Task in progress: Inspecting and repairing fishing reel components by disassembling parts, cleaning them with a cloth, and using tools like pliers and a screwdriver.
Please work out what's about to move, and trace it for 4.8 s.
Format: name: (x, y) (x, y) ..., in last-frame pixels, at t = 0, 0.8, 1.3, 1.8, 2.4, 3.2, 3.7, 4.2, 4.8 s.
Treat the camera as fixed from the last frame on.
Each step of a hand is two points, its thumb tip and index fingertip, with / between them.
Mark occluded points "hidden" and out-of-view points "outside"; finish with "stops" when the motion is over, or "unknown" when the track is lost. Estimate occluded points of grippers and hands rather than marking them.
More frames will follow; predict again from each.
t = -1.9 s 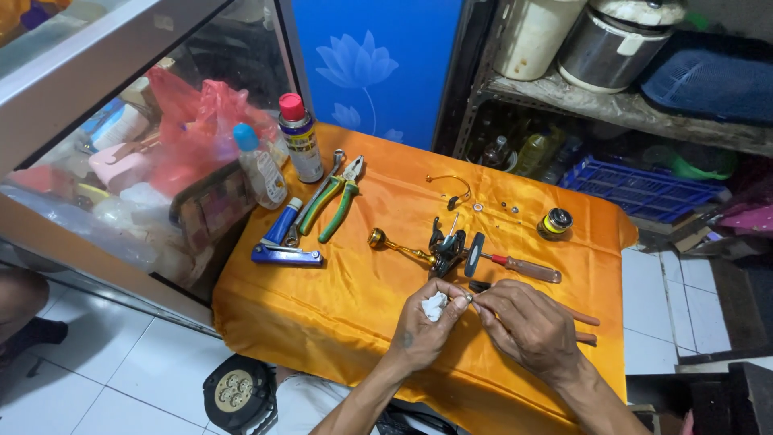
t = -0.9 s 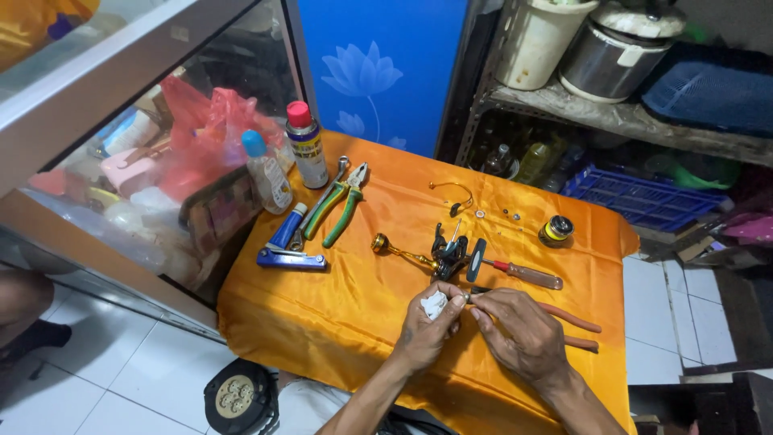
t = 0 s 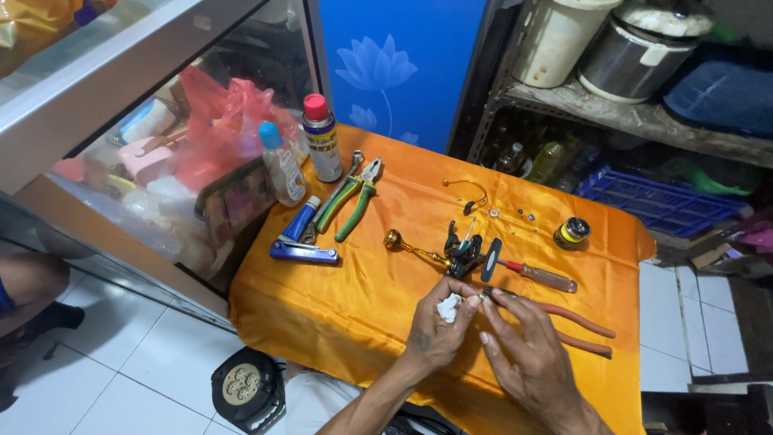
crumpled white tissue: (448, 308) (436, 297) (437, 287) (431, 271) (425, 283) (426, 288) (439, 308) (536, 314) (544, 320)
tiny metal reel part: (482, 296) (472, 291) (470, 279) (467, 259) (432, 197) stops
left hand: (477, 298)/(475, 300) (465, 291)/(469, 297) (466, 279)/(470, 285) (461, 260)/(470, 267) (451, 274)/(452, 283) (453, 281)/(452, 287) (428, 283)/(447, 270) (482, 314)/(444, 264) (508, 330)/(488, 290)
right hand: (484, 336)/(484, 302) (473, 308)/(474, 299) (478, 297)/(472, 278) (472, 275)/(468, 255) (432, 196)/(429, 194) (439, 184)/(435, 172) (480, 334)/(481, 305) (527, 317)/(532, 308) (545, 331)/(542, 318)

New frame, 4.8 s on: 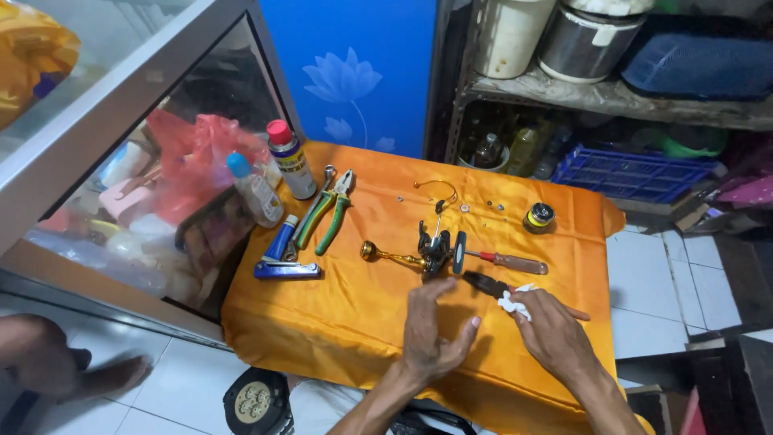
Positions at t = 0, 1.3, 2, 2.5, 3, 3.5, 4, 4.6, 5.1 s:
black fishing reel with gold handle: (435, 254) (435, 254) (435, 254) (435, 254) (434, 253) (414, 246) (413, 248) (443, 259) (438, 259)
crumpled white tissue: (515, 303) (513, 272) (570, 308) (577, 303) (569, 311) (509, 308) (469, 276) (484, 260) (465, 283)
orange-handled pliers: (517, 294) (315, 204) (322, 196) (309, 214) stops
red and clear-handled screwdriver: (505, 261) (485, 258) (558, 281) (563, 286) (564, 293) stops
left hand: (475, 318)/(452, 284) (326, 226)/(312, 210) (335, 222)/(312, 183) (452, 308)/(423, 234) (444, 263)/(431, 231) (437, 259)/(419, 222) (434, 258)/(417, 218) (462, 290)/(450, 225) (408, 254)/(451, 221)
right hand: (516, 313)/(512, 302) (499, 272)/(503, 250) (556, 292)/(569, 316) (558, 279)/(587, 296) (586, 302)/(575, 303) (511, 303)/(506, 296) (474, 268)/(464, 252) (473, 260)/(485, 243) (465, 292)/(464, 276)

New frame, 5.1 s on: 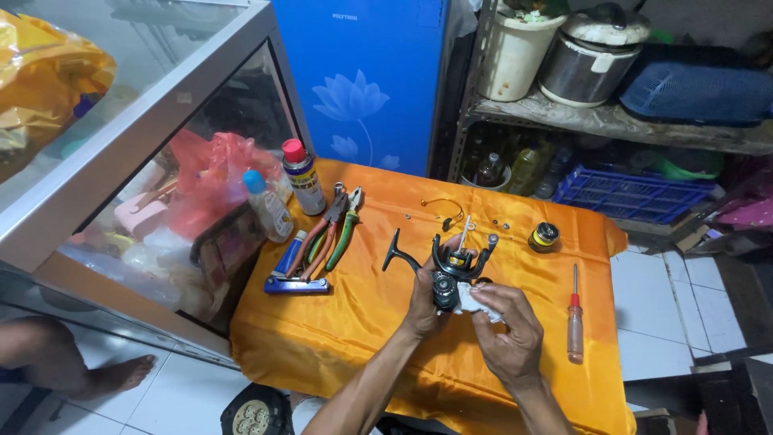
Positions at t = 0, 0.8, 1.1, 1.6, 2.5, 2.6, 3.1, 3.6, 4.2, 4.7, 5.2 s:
black fishing reel with gold handle: (449, 277) (467, 284) (456, 291) (463, 293) (468, 293) (467, 290) (490, 297) (475, 301) (471, 294) (478, 303) (479, 306)
crumpled white tissue: (476, 301) (464, 315) (491, 306) (503, 297) (504, 317) (508, 317) (540, 309) (514, 305) (535, 301) (495, 311) (498, 314)
left hand: (421, 272)/(462, 240) (423, 278)/(476, 248) (411, 272)/(466, 249) (453, 313)/(473, 266) (445, 310)/(471, 272) (448, 307)/(469, 269) (480, 347)/(492, 276) (466, 267)/(483, 278) (457, 262)/(483, 268) (472, 267)/(473, 292) (474, 274)/(477, 291)
right hand: (476, 310)/(476, 294) (459, 322)/(453, 303) (491, 311)/(499, 292) (477, 290)/(483, 262) (476, 307)/(491, 287) (484, 306)/(497, 289) (514, 297)/(525, 269) (486, 299)/(490, 263) (524, 295)/(538, 287) (482, 302)/(484, 290) (489, 313)/(485, 293)

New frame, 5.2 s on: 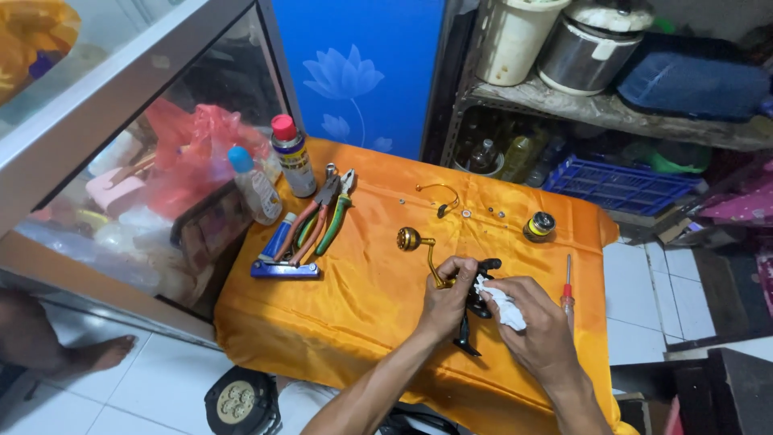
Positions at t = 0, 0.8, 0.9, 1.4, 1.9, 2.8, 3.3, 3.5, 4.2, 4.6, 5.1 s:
black fishing reel with gold handle: (476, 294) (449, 280) (452, 279) (453, 258) (434, 261) (429, 241) (428, 266) (432, 268) (467, 276) (474, 281) (481, 290)
crumpled white tissue: (502, 304) (506, 306) (496, 309) (470, 296) stops
orange-handled pliers: (315, 213) (315, 213) (315, 213) hidden hidden (314, 202) (333, 112) (563, 225) (596, 304) (580, 274) (571, 290)
left hand: (473, 262)/(474, 279) (436, 250)/(470, 262) (440, 250)/(470, 261) (441, 227)/(476, 255) (422, 228)/(448, 255) (399, 239)/(416, 250) (415, 239)/(432, 251) (421, 242)/(440, 257) (456, 244)/(481, 271) (465, 250)/(485, 265) (476, 256)/(478, 281)
right hand: (487, 302)/(485, 282) (494, 305)/(492, 294) (485, 306)/(476, 288) (489, 320)/(498, 288) (486, 244)/(492, 246) (325, 218)/(327, 214) (355, 156)/(353, 141) (624, 209)/(661, 168) (683, 292)/(631, 269) (680, 271)/(610, 237) (683, 319)/(623, 263)

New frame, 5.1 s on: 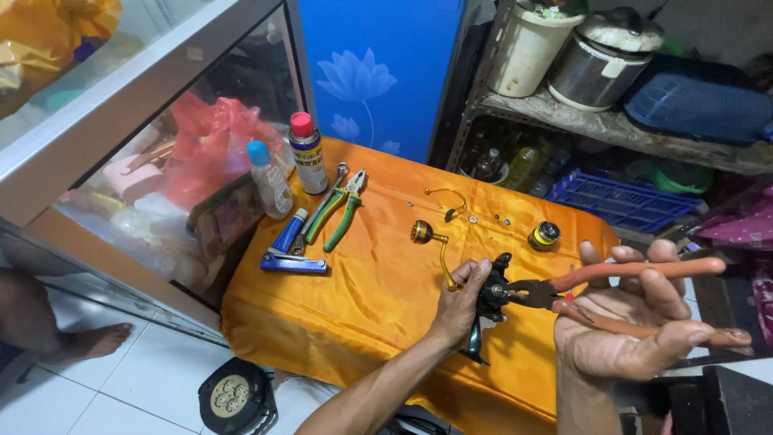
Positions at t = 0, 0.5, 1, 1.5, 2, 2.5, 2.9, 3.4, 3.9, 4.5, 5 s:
black fishing reel with gold handle: (492, 295) (494, 300) (497, 303) (500, 305) (502, 308) (504, 310) (505, 311) (505, 311) (503, 310) (498, 307) (493, 304)
orange-handled pliers: (592, 296) (586, 304) (585, 304) (590, 315) (596, 320) (598, 319) (601, 323) (599, 325) (596, 325) (593, 325) (587, 311)
left hand: (488, 262)/(488, 286) (492, 266)/(490, 291) (495, 271)/(489, 298) (497, 271)/(495, 296) (503, 272)/(495, 301) (507, 273)/(502, 302) (506, 275)/(499, 302) (504, 276)/(502, 302) (502, 275)/(497, 302) (499, 271)/(490, 299) (493, 269)/(504, 282)
right hand: (698, 330)/(639, 274) (685, 344)/(629, 286) (718, 373)/(625, 272) (695, 364)/(644, 322) (691, 359)/(644, 333) (667, 347)/(653, 334) (668, 354)/(649, 340) (665, 358)/(653, 345) (666, 360)/(656, 347) (650, 365)/(644, 347) (651, 349)/(638, 309)

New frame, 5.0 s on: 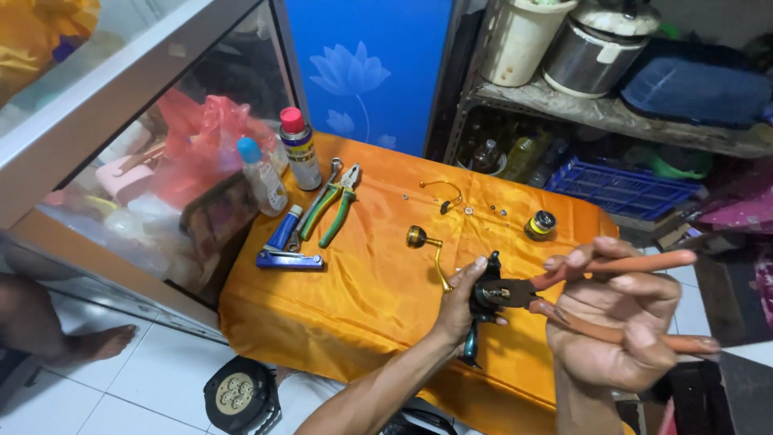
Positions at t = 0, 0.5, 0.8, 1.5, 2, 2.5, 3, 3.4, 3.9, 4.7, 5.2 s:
black fishing reel with gold handle: (486, 295) (479, 296) (480, 294) (484, 295) (486, 302) (493, 304) (495, 308) (496, 305) (501, 308) (485, 297) (498, 306)
orange-handled pliers: (571, 297) (590, 308) (597, 319) (597, 326) (593, 333) (595, 339) (593, 338) (590, 332) (595, 332) (573, 320) (587, 325)
left hand: (484, 260)/(496, 272) (473, 260)/(489, 273) (473, 260)/(499, 278) (478, 263)/(502, 282) (482, 268)/(487, 289) (489, 271)/(488, 287) (496, 272)/(487, 295) (493, 271)/(483, 296) (498, 275)/(492, 299) (483, 265)/(483, 284) (501, 270)/(504, 294)
right hand: (635, 332)/(621, 293) (677, 350)/(662, 311) (692, 372)/(671, 327) (694, 378)/(673, 333) (680, 393)/(663, 354) (679, 398)/(665, 365) (673, 395)/(649, 365) (669, 383)/(650, 353) (667, 384)/(696, 294) (628, 365)/(626, 295) (652, 373)/(638, 303)

